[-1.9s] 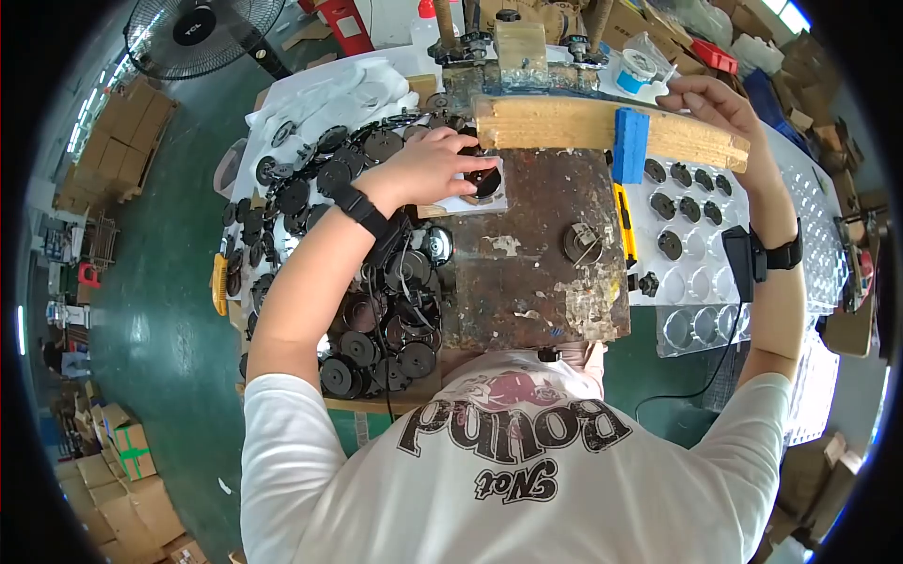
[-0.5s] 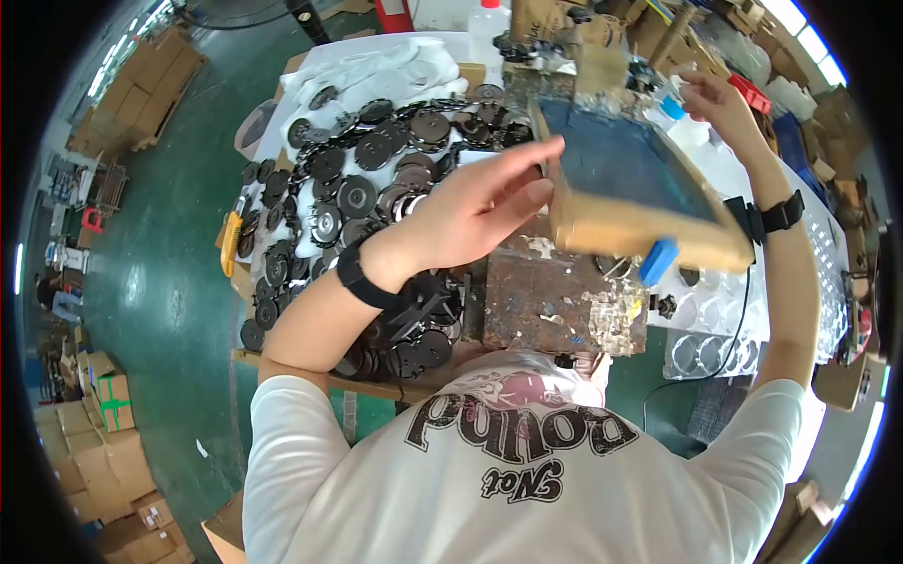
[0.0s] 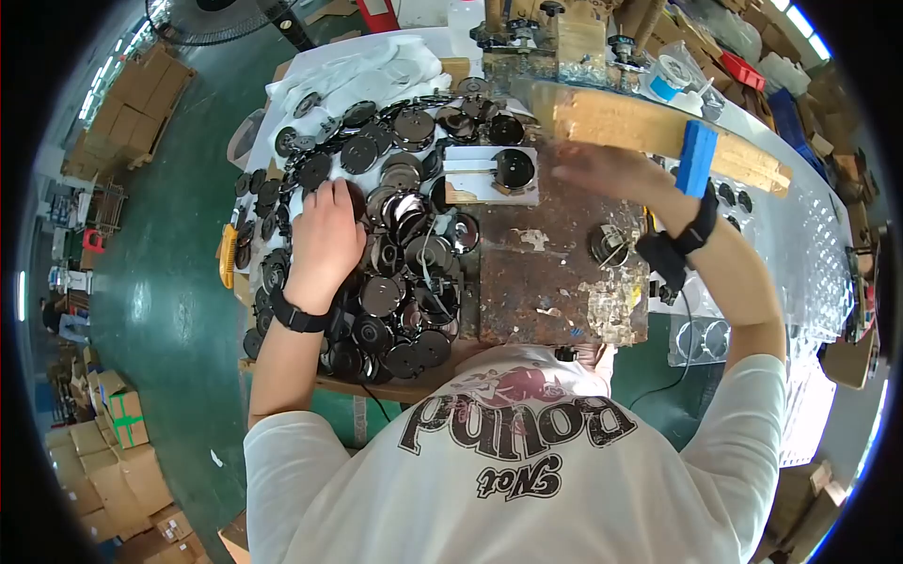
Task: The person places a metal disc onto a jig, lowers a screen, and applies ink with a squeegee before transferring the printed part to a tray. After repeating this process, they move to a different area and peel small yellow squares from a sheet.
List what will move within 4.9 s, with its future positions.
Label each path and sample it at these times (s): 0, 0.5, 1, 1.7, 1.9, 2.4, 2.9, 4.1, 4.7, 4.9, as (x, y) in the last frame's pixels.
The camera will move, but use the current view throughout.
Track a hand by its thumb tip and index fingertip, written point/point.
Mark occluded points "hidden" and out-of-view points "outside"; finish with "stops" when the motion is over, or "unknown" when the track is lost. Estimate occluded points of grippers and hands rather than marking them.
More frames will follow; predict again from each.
wooden screen printing frame: (652, 130) (652, 130) (652, 130) (652, 130) (654, 134) (656, 154) (579, 194) (661, 135) stops
wooden squeegee: (581, 45) (581, 45) (581, 45) (581, 45) (581, 45) (581, 45) (572, 105) (569, 43) stops
dark metal disc: (514, 168) (531, 158) (720, 221) (752, 234) stops
dark metal disc: (347, 202) (350, 176) (401, 169) (515, 163) (530, 166) (512, 171) hidden (604, 218) stops
left hand: (355, 221)/(342, 176) (337, 179)/(343, 173) (374, 166)/(378, 144) (517, 151)/(521, 132) (535, 166)/(541, 143) (497, 167)/(524, 139) (518, 241)/(506, 179) (439, 130)/(440, 91) (407, 126)/(404, 104) (411, 117)/(403, 103)
right hand: (561, 174)/(559, 147) (515, 167)/(521, 148) (719, 199)/(721, 204) (754, 178)/(750, 173) (742, 135)/(735, 127) (728, 131)/(713, 115) (580, 112)/(569, 83) (577, 171)/(579, 147) (597, 185)/(593, 179) (627, 213)/(628, 205)

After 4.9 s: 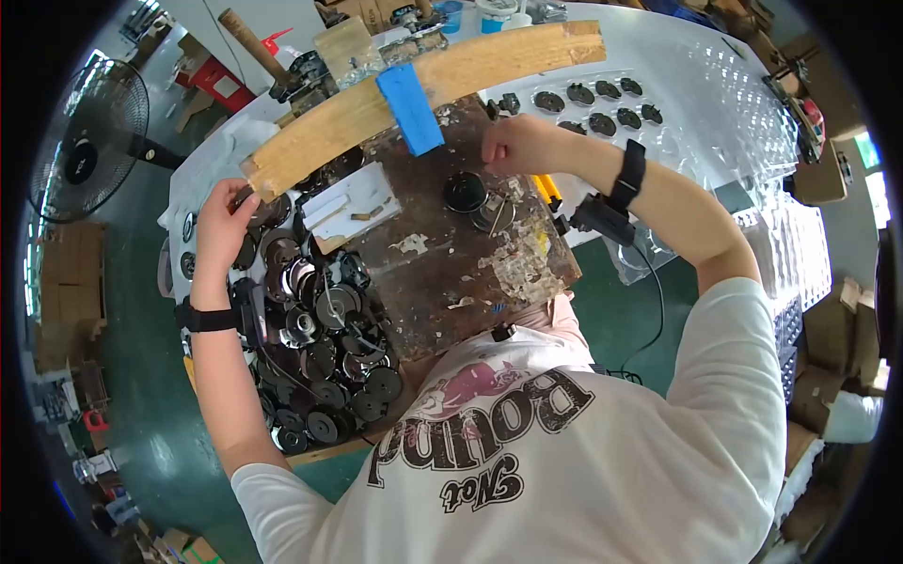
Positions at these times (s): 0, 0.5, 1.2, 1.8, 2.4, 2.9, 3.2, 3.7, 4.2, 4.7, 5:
wooden screen printing frame: (420, 92) (420, 92) (420, 92) (427, 88) (414, 185) (412, 185) (414, 186) (417, 85) stops
wooden squeegee: (348, 49) (348, 49) (348, 49) (348, 49) (369, 90) (398, 181) (378, 121) (343, 50) stops
dark metal disc: (464, 192) (472, 180) (614, 202) stops
dark metal disc: (243, 197) (303, 214) (332, 208) (368, 187) hidden hidden hidden (336, 204) (488, 188) (603, 189) (639, 250)
left hand: (255, 200)/(245, 190) (299, 203)/(296, 182) (329, 204)/(329, 175) (368, 193)/(365, 162) (373, 246)/(346, 198) (386, 257)/(353, 202) (379, 251)/(349, 199) (299, 197)/(286, 152) (277, 220)/(279, 187) (283, 219)/(279, 192) (277, 214)/(267, 197)
right hand: (493, 168)/(492, 160) (471, 161)/(468, 155) (621, 182)/(622, 179) (560, 56)/(544, 36) (417, 81)/(391, 67) (411, 188)/(387, 170) (391, 132)/(369, 113) (481, 103)/(461, 72) (360, 196)/(364, 171) (593, 196)/(593, 183) (633, 238)/(633, 227)

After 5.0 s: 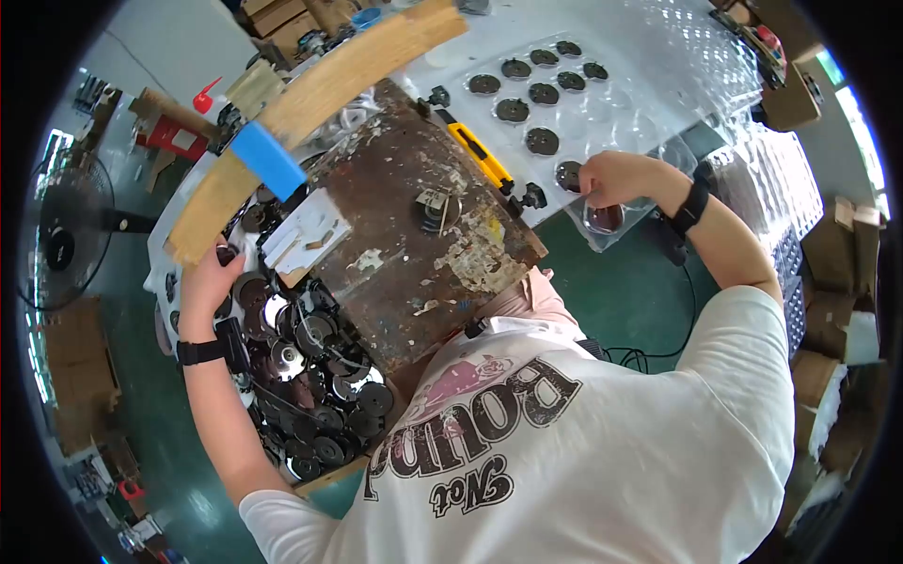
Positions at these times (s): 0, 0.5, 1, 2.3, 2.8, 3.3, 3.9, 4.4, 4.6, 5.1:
wooden screen printing frame: (296, 116) (296, 116) (318, 113) (348, 207) (272, 158) (304, 124) (304, 124) (304, 124) (304, 124) (335, 123)
wooden squeegee: (254, 87) (254, 87) (254, 87) (327, 215) (260, 97) stops
dark metal disc: (226, 254) (299, 212) (305, 220) hidden hidden (303, 219) (504, 100) (568, 124) stops
dark metal disc: hidden hidden hidden hidden hidden (220, 270) (207, 300) (292, 225) (315, 210) (302, 227)
left hand: (240, 260)/(228, 246) (304, 207)/(300, 193) (310, 227)/(297, 210) (333, 273)/(299, 234) (235, 276)/(211, 214) (224, 302)/(201, 284) (214, 298)/(201, 283) (284, 219)/(284, 199) (315, 204)/(312, 182) (299, 252)/(298, 214)
right hand: (595, 203)/(594, 191) (490, 86)/(485, 76) (408, 44)/(375, 34) (339, 218)/(312, 211) (403, 48)/(398, 35) (306, 234)/(294, 206) (494, 103)/(493, 93) (543, 89)/(540, 83) (495, 60)/(487, 51) (422, 47)/(394, 40)

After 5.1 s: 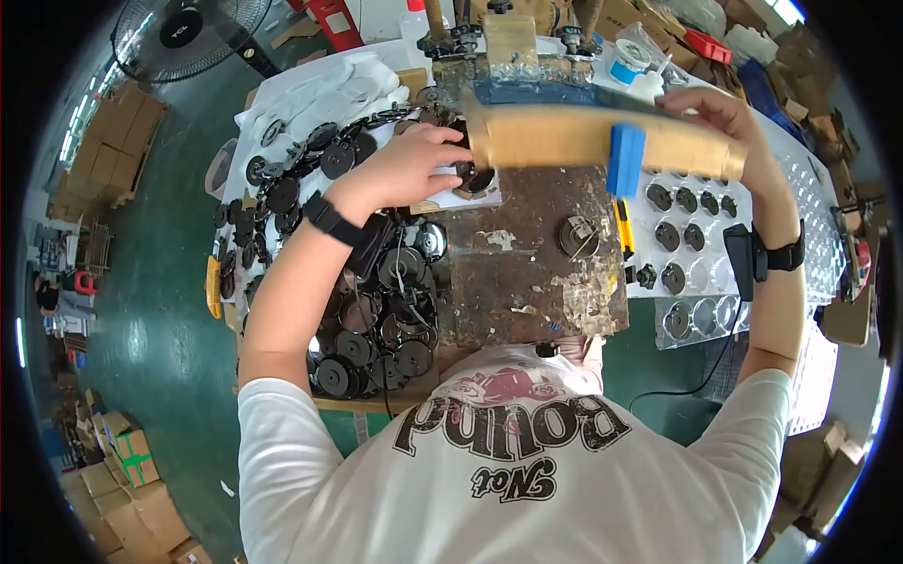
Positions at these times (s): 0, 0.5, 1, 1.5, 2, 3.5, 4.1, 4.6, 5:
wooden screen printing frame: (604, 130) (537, 188) (535, 189) (589, 110) (601, 117) (601, 117) (605, 116) (573, 162) (536, 186)
wooden squeegee: (511, 44) (511, 101) (510, 166) (516, 44) (516, 44) (516, 44) (516, 44) (516, 44) (513, 108)
dark metal disc: (474, 173) (467, 175) (457, 177) (443, 180) (475, 164) (718, 238) stops
dark metal disc: hidden hidden hidden hidden (356, 150) (430, 168) (478, 170) (470, 173) (470, 173)
left hand: (455, 192)/(474, 160) (477, 230)/(463, 178) (478, 231)/(463, 181) (443, 161)/(451, 96) (344, 170)/(356, 145) (430, 168)/(439, 141) (472, 180)/(489, 155) (452, 188)/(466, 148) (478, 232)/(466, 174)
right hand: (683, 129)/(667, 105) (524, 103)/(507, 76) (529, 179)/(510, 157) (660, 107)/(649, 89) (457, 180)/(468, 154) (730, 210)/(729, 206) (695, 99)/(680, 88) (666, 124)/(651, 112) (525, 117)/(513, 94)

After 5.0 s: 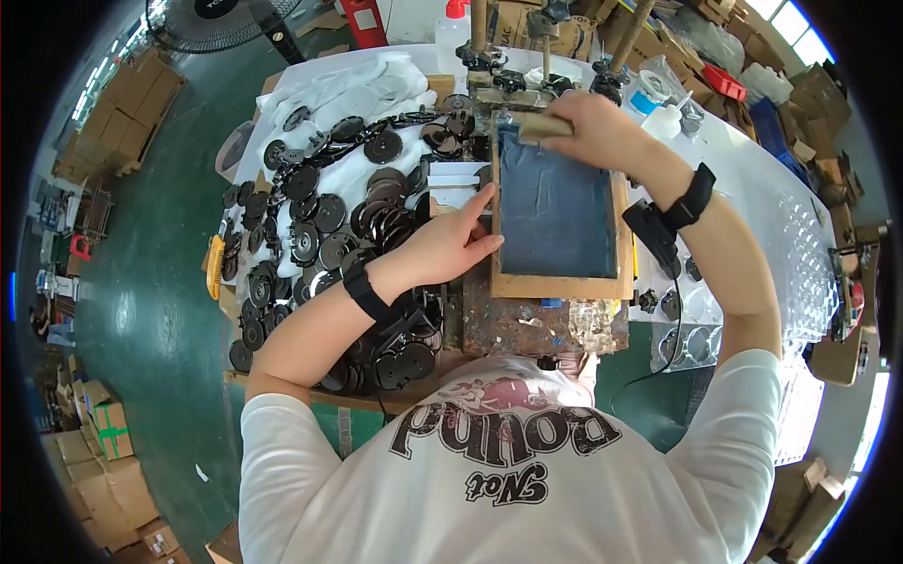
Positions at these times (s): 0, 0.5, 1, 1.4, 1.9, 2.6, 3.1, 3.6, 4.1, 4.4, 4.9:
wooden screen printing frame: (557, 204) (557, 205) (627, 139) (637, 143) (637, 143) (637, 143) (637, 143) (633, 145) (561, 210) stops
wooden squeegee: (543, 127) (539, 178) (553, 63) (553, 63) (553, 63) (553, 63) (553, 63) (553, 63) (553, 113) (535, 149) (548, 137)
dark metal disc: (494, 184) (494, 184) (494, 184) (494, 184) (648, 231) (738, 274) hidden hidden hidden hidden hidden
dark metal disc: hidden hidden (379, 149) (386, 142) (387, 145) (379, 150) (500, 174) (498, 184) hidden hidden hidden
left hand: (497, 242)/(490, 185) (497, 244)/(485, 188) (491, 165)/(506, 112) (387, 157)/(397, 129) (387, 158)/(393, 130) (384, 148)/(386, 127) (504, 171)/(508, 152) (477, 189)/(497, 167) (496, 230)/(488, 183) (495, 243)/(484, 198) (497, 239)/(490, 194)
right hand: (554, 137)/(545, 114) (554, 192)/(545, 168) (675, 143)/(667, 133) (516, 189)/(515, 164) (551, 190)/(549, 176) (738, 264)/(740, 256) (707, 180)/(706, 169) (700, 159)/(692, 135) (595, 120)/(587, 94) (552, 161)/(541, 139) (562, 154)/(552, 128)

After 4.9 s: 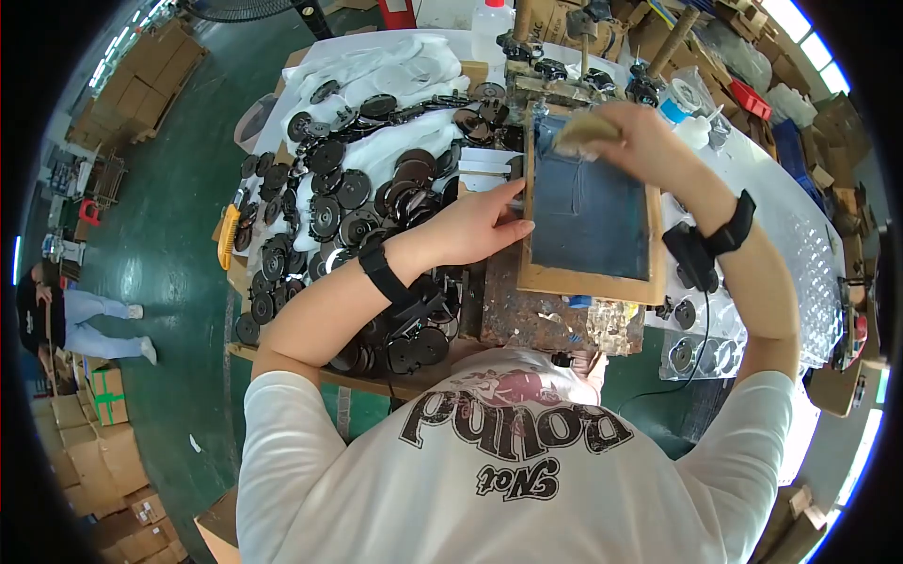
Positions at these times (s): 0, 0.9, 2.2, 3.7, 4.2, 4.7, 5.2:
wooden screen printing frame: (593, 204) (675, 145) (675, 145) (675, 145) (675, 145) (675, 145) (673, 155)
wooden squeegee: (584, 134) (599, 56) stops
dark metal disc: hidden (525, 175) (525, 175) (728, 321) (721, 320) (713, 317) (713, 317)
dark metal disc: hidden hidden (443, 139) (489, 186) (503, 191) (549, 176) (534, 176)
left hand: (527, 230)/(522, 185) (413, 157)/(412, 144) (436, 126)/(439, 111) (483, 177)/(486, 165) (499, 181)/(503, 170) (536, 188)/(543, 178) (528, 178)/(542, 152)
right hand: (598, 152)/(590, 125) (548, 182)/(549, 168) (703, 299)/(706, 291) (714, 335)/(725, 307) (721, 319)/(728, 290) (725, 290)/(731, 271) (739, 213)/(742, 188)

